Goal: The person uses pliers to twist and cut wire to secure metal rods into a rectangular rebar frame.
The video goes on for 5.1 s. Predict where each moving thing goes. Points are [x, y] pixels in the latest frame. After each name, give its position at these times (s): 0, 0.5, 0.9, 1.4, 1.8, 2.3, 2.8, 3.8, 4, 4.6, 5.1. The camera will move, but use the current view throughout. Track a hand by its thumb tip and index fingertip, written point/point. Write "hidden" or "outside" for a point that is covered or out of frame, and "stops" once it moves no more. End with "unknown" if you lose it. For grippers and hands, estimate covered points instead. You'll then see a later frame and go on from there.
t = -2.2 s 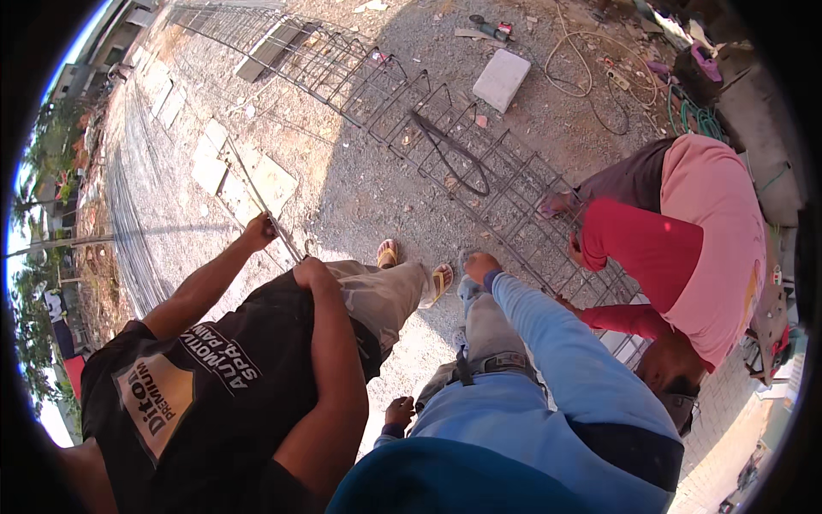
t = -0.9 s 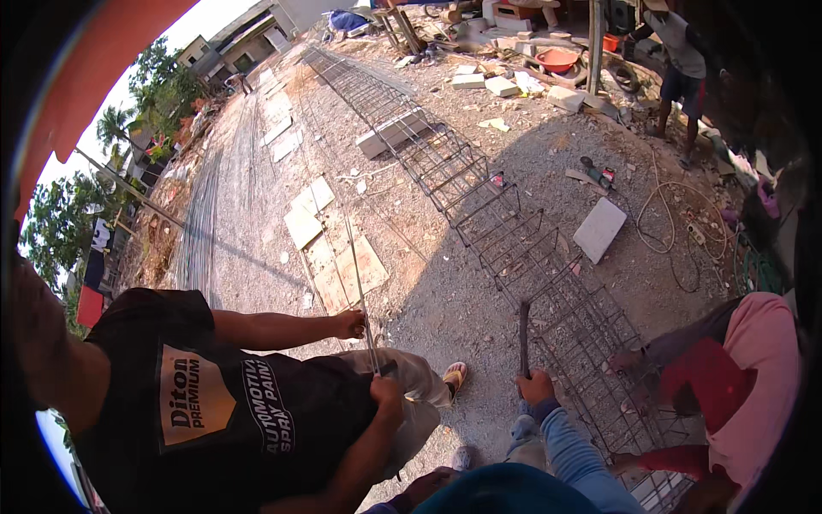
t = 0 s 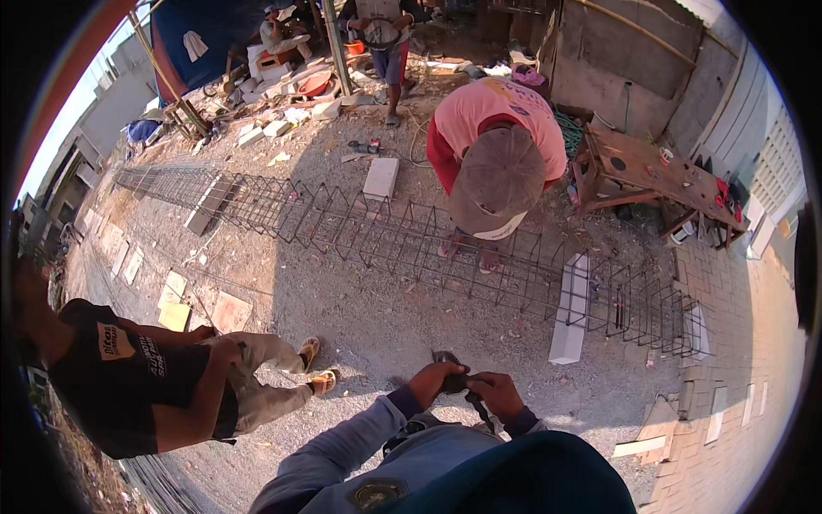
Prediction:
looped bundle of dark tie wire: [450, 373] [601, 386] [637, 368] [662, 354] [621, 340] [595, 284] stops
thin strands of tie wire: hidden hidden [664, 381] [689, 363] [759, 348] [759, 346] [729, 305] [718, 294] [719, 292] [704, 300] [678, 385]
left hand: [456, 366]/[466, 369] [608, 384]/[617, 389] [652, 353]/[657, 362] [687, 348]/[682, 355] [654, 344]/[648, 346] [636, 283]/[625, 290] [690, 303]/[680, 307] [716, 244]/[707, 226] [716, 240]/[707, 221] [667, 253]/[659, 246] [616, 320]/[605, 314]
right hand: [471, 382]/[466, 382] [628, 412]/[620, 415] [672, 388]/[666, 388] [699, 362]/[694, 364] [782, 347]/[777, 351] [781, 357]/[779, 358] [741, 317]/[740, 317] [720, 338]/[716, 343] [721, 338]/[717, 342] [721, 327]/[719, 333] [698, 389]/[698, 394]

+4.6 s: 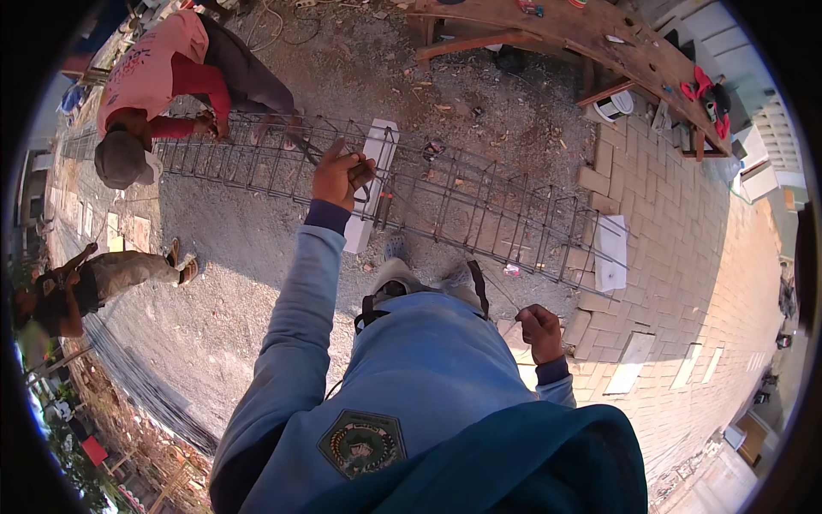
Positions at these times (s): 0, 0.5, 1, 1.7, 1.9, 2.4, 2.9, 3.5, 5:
long pliers with orange-banded black handles: [384, 207] [388, 203] [385, 231] [537, 372] [562, 379] [684, 366] [727, 341] [739, 290] [758, 270]
thin strands of tie wire: [462, 254] [448, 351] [450, 369] [537, 413] [575, 397] [695, 350] [723, 337] [737, 305] [756, 198]
left hand: [353, 156]/[351, 139] [394, 220]/[382, 211] [395, 234]/[391, 236] [548, 382]/[548, 375] [573, 387]/[568, 384] [683, 374]/[682, 374] [727, 351]/[725, 349] [747, 290]/[744, 287] [756, 280]/[748, 285]
right hand: [521, 316]/[516, 323] [469, 378]/[467, 385] [452, 391]/[449, 397] [514, 449]/[511, 448] [556, 435]/[554, 433] [648, 415]/[644, 414] [686, 395]/[679, 398] [733, 338]/[729, 342] [752, 150]/[750, 152]

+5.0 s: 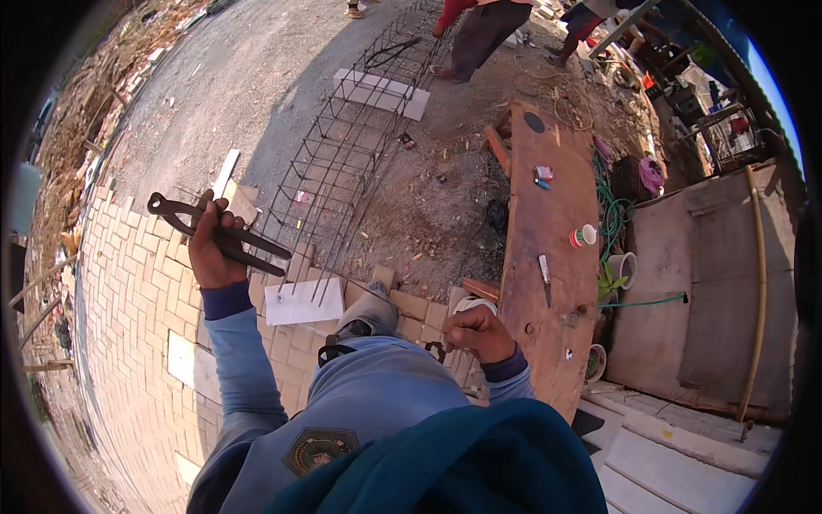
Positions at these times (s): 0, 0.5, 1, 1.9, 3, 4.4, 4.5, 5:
long pliers with orange-banded black handles: [216, 231] [160, 243] [243, 255] [279, 253] [376, 117] [356, 145] stops
thin strands of tie wire: [337, 275] [294, 172] [346, 148] [345, 151] [393, 105] [402, 101] [401, 103] [401, 113]
left hand: [208, 205]/[210, 192] [154, 215]/[134, 214] [214, 241]/[199, 255] [250, 257]/[250, 253] [370, 114]/[369, 118] [394, 119]/[383, 125] [400, 113]/[390, 122] [399, 119]/[395, 127]
right hand: [446, 332]/[442, 347] [425, 177]/[426, 185] [422, 117]/[419, 114] [413, 92]/[420, 102] [411, 92]/[406, 95] [408, 94]/[405, 97] [405, 96]/[402, 99] [405, 104]/[403, 107]

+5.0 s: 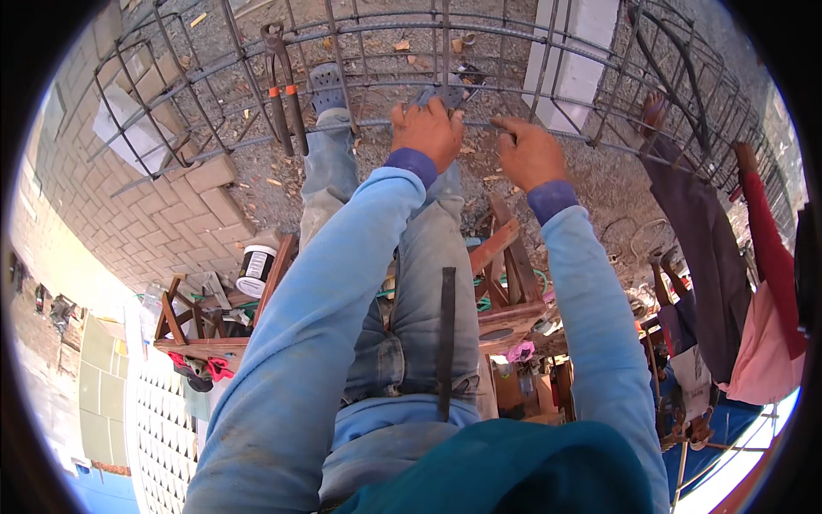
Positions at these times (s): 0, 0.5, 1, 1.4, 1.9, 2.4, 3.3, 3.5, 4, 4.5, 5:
thin strands of tie wire: [478, 122] [450, 126] [450, 131] [443, 123] [444, 124] [449, 124] [445, 131] [445, 137] [446, 130] [447, 135] [452, 130]
left hand: [459, 119]/[435, 110] [453, 143]/[442, 132] [440, 156]/[441, 153] [426, 113]/[426, 108] [430, 112]/[429, 109] [429, 121]/[432, 120] [442, 139]/[433, 128] [438, 157]/[437, 134] [442, 142]/[447, 143] [449, 166]/[455, 177] [313, 98]/[265, 84]
right hand: [504, 137]/[499, 123] [470, 121]/[468, 116] [467, 126]/[465, 121] [447, 135]/[458, 123] [446, 132]/[457, 124] [445, 138]/[458, 122] [437, 153]/[440, 144] [439, 161]/[442, 150] [448, 142]/[456, 141] [451, 138]/[445, 138] [445, 143]/[454, 144]

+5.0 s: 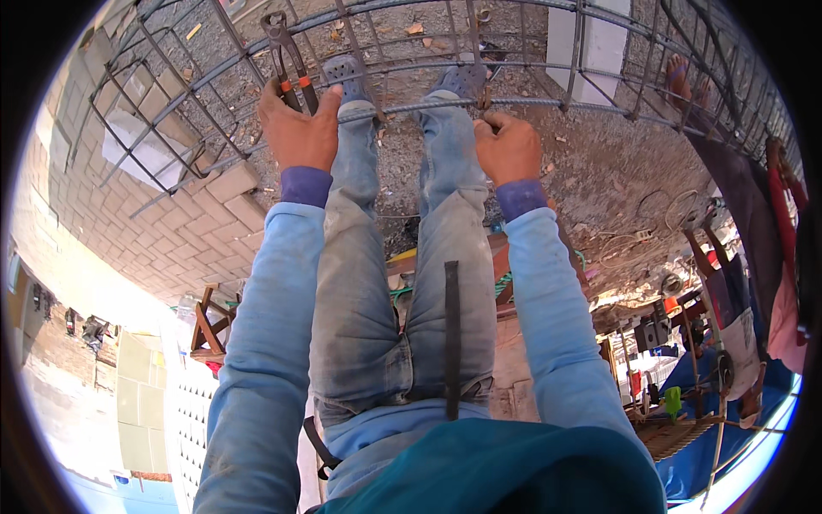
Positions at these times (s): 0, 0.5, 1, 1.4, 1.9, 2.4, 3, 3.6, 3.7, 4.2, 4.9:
long pliers with orange-banded black handles: [293, 81] [376, 161] [494, 200] [489, 181] [484, 175] [482, 176] [486, 175] [491, 186] [492, 186] [488, 175] [482, 179]
left hand: [327, 90]/[272, 82] [389, 181]/[397, 165] [522, 178]/[492, 174] [520, 147]/[501, 161] [508, 151]/[489, 161] [513, 155]/[485, 157] [505, 145]/[491, 164] [512, 146]/[492, 143] [509, 133]/[504, 142] [493, 125]/[494, 136] [496, 122]/[491, 146]
right hand: [476, 125]/[485, 125] [454, 185]/[467, 154] [488, 232]/[506, 213] [482, 215]/[498, 191] [477, 216]/[491, 193] [472, 215]/[484, 198] [480, 212]/[495, 193] [479, 212]/[473, 222] [495, 206]/[474, 221] [506, 178]/[481, 207] [478, 217]/[494, 200]

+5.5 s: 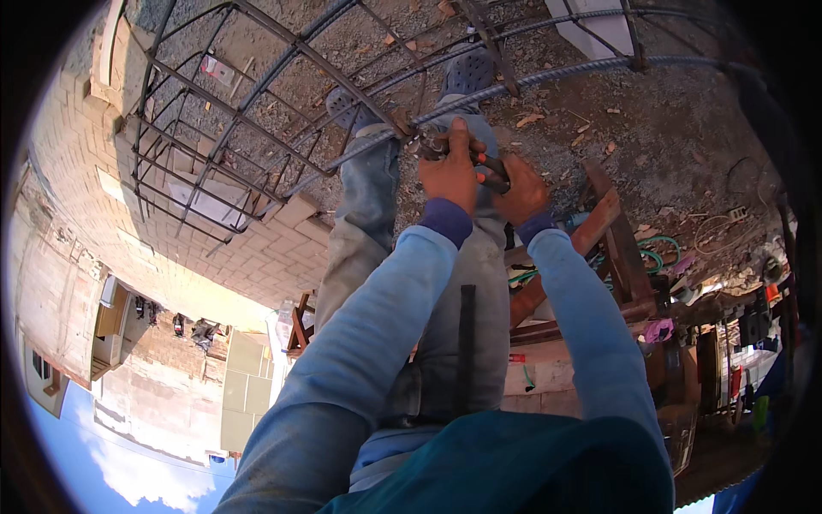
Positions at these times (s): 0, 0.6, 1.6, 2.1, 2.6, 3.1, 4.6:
long pliers with orange-banded black handles: [467, 162] [466, 207] [463, 200] [451, 194] [443, 212] [357, 164] [354, 83]
left hand: [460, 122]/[473, 139] [464, 146]/[476, 168] [469, 154]/[476, 161] [477, 179]/[475, 178] [444, 215]/[437, 186] [323, 192]/[340, 176] [381, 178]/[377, 146]
right hand: [491, 180]/[498, 166] [479, 257]/[476, 251] [465, 242]/[472, 244] [445, 250]/[448, 256] [436, 264]/[439, 254] [386, 224]/[409, 197] [356, 105]/[368, 105]

